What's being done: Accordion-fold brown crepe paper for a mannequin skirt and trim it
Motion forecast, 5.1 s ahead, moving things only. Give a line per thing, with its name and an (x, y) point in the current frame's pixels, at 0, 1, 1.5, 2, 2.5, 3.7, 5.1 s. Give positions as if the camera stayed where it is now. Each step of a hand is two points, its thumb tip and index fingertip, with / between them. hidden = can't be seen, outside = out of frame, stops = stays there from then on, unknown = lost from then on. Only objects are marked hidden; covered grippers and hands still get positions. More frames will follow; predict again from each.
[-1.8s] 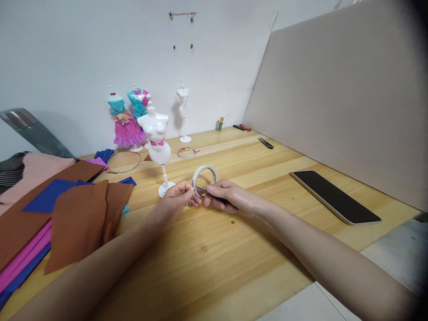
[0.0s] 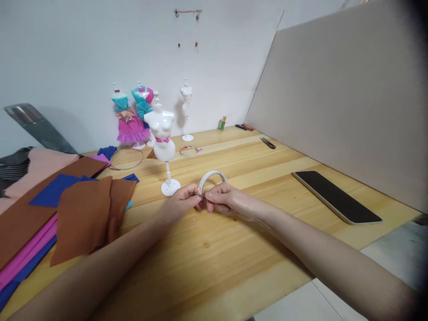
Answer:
white tape roll: (213, 183) (198, 198) stops
blue thread snips: (215, 204) (208, 227) stops
left hand: (205, 196)/(200, 201) (205, 186)/(197, 193) (199, 185)/(194, 195) (173, 170)/(169, 180) (158, 162)/(160, 174) (148, 117)/(151, 125) (142, 113)/(148, 121)
right hand: (203, 194)/(211, 211) (207, 211)/(208, 216) (200, 187)/(195, 183) (180, 174)/(182, 174) (180, 164)/(178, 173) (166, 112)/(166, 117) (158, 111)/(159, 114)

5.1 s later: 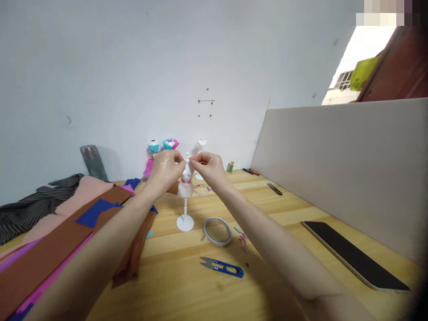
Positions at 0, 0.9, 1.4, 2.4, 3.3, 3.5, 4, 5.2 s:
white mannequin with pink waistband: (187, 185) (187, 186) (187, 187) (187, 188) (190, 187) (192, 173) stops
small pink paper strip: (210, 189) (210, 189) (210, 189) (210, 189) (210, 184) (208, 178) (209, 181) (218, 172)
left hand: (181, 163)/(184, 167) (188, 164)/(184, 164) (189, 165)/(186, 160) (189, 163)/(185, 164) (192, 168)/(188, 162) (188, 166)/(184, 157) (215, 190)/(204, 184) (215, 192)/(203, 217)
right hand: (191, 163)/(191, 164) (191, 164)/(193, 161) (192, 165)/(192, 161) (194, 161)/(192, 163) (210, 182)/(210, 183) (207, 178)/(209, 176) (210, 178)/(211, 174) (221, 170)/(221, 168)

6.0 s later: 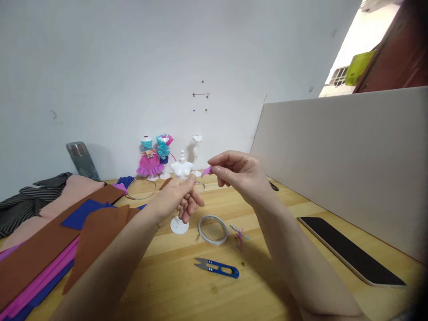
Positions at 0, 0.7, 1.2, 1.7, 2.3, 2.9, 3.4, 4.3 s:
small pink paper strip: (207, 170) (198, 180) (199, 179) (198, 176) (199, 177) (192, 172) (180, 162) (179, 160)
left hand: (202, 180)/(202, 204) (208, 184)/(201, 192) (201, 185)/(197, 196) (203, 179)/(197, 183) (199, 174)/(196, 185) (193, 172)/(187, 179) (174, 163)/(177, 167) (173, 160)/(177, 165)
right hand: (210, 169)/(209, 166) (207, 170)/(202, 169) (202, 176)/(209, 183) (201, 175)/(207, 182) (202, 175)/(206, 181) (195, 172)/(199, 178) (190, 163)/(191, 167) (188, 162)/(188, 165)

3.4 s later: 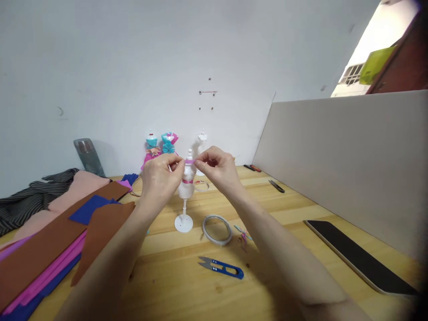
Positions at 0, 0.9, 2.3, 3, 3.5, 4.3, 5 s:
left hand: (181, 162)/(184, 165) (180, 159)/(184, 164) (187, 160)/(182, 159) (192, 165)/(187, 163) (189, 165)/(186, 163) (187, 160)/(193, 163) (140, 141)/(141, 153)

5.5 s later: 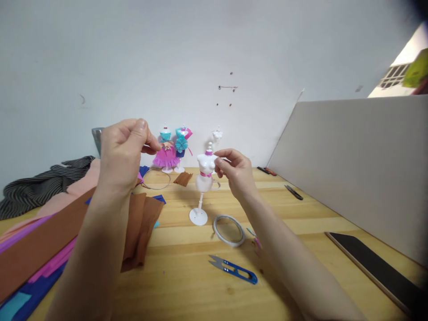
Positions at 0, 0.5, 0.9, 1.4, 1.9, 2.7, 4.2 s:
white mannequin with pink waistband: (205, 177) (207, 177) (205, 180) (203, 180) (198, 180) (192, 180) (194, 162)
small pink paper strip: (209, 152) (212, 153) (210, 156) (208, 159) (204, 159) (197, 159) (194, 150)
brown crepe paper sheet: (138, 225) (138, 225) (138, 225) (138, 225) (138, 225) (138, 225) (167, 205)
left hand: (146, 114)/(149, 145) (16, 67)/(129, 136) (16, 89)/(116, 133) (47, 82)/(116, 136) unknown
right hand: (215, 160)/(216, 156) (210, 165)/(212, 151) (202, 172)/(204, 158) (197, 179)/(199, 174) (192, 186)/(193, 182) (188, 194)/(187, 188) (198, 216)/(184, 207)

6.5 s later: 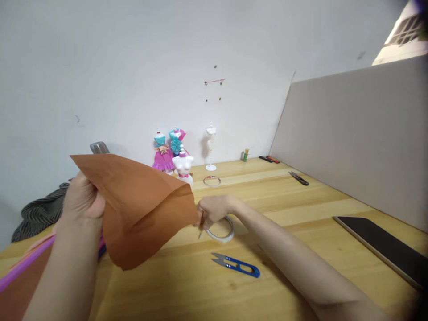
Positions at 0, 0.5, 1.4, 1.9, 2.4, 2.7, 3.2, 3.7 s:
brown crepe paper sheet: (142, 207) (160, 205) (194, 214) (202, 208) (190, 195) (186, 194) (184, 189) (182, 193)
left hand: (104, 159)/(105, 151) (133, 169)/(132, 163) (185, 190)/(173, 182) (194, 214)/(184, 196) (157, 190)/(158, 191) (162, 182)/(159, 185) unknown
right hand: (207, 231)/(199, 228) (214, 218)/(201, 212) (202, 181)/(194, 181) (203, 176)/(196, 177) (209, 163)/(208, 163) (208, 163)/(208, 165) (203, 164)/(202, 166) (197, 173)/(198, 174)

